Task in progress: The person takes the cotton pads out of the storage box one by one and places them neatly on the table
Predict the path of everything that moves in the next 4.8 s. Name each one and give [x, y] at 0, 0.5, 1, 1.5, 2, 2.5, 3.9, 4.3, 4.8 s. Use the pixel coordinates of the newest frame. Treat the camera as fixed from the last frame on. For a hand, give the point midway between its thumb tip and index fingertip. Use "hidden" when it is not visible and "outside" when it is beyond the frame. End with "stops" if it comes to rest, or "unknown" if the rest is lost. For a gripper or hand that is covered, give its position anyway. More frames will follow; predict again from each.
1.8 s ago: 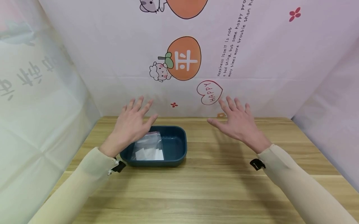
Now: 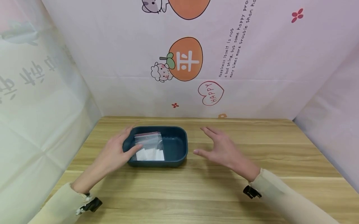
left hand: [141, 135] [133, 145] [131, 151] [132, 152] stops
right hand: [201, 139] [196, 147] [194, 150] [193, 150] [190, 147] [181, 141] [162, 144] [161, 143] [157, 138]

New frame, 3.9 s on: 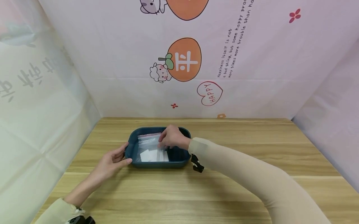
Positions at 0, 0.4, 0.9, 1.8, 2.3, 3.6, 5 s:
clear zip bag with cotton pad: [152, 149] [151, 149] [151, 147] [156, 143] [181, 127] [212, 141] [211, 142]
right hand: [162, 145] [161, 144] [156, 139] [160, 137] [185, 121] [216, 136] [216, 138]

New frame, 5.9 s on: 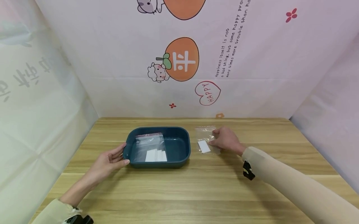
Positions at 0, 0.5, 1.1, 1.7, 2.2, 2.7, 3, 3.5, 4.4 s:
right hand: [215, 138] [216, 135] [214, 138] [191, 126] [165, 142] [160, 144] [159, 145] [160, 143] [149, 144]

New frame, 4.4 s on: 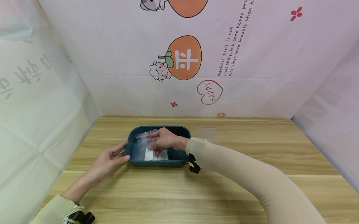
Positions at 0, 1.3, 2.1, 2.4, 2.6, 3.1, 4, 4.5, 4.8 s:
clear zip bag with cotton pad: [146, 145] [182, 126] [224, 134] [227, 136] [229, 138] [231, 141] stops
right hand: [151, 143] [187, 118] [227, 127] [231, 129] [232, 131] [234, 133] [234, 135] stops

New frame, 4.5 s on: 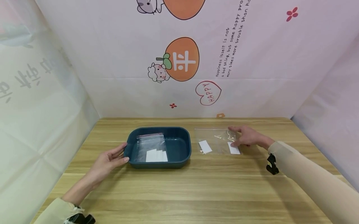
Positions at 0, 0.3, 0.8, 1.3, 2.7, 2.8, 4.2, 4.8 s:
right hand: [233, 137] [233, 137] [234, 134] [208, 131] [164, 145] [163, 145] [148, 143] [156, 138]

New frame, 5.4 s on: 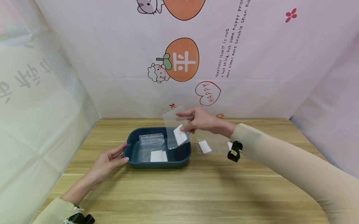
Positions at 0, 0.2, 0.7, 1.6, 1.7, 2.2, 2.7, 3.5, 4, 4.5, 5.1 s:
clear zip bag with cotton pad: [176, 128] [187, 125] [220, 130] [249, 137] [250, 137] [251, 137] [250, 140] [249, 140] [248, 141] [247, 144] [247, 144]
right hand: [181, 122] [194, 120] [225, 124] [254, 132] [254, 133] [254, 133] [253, 136] [253, 138] [254, 136] [254, 137] [230, 132]

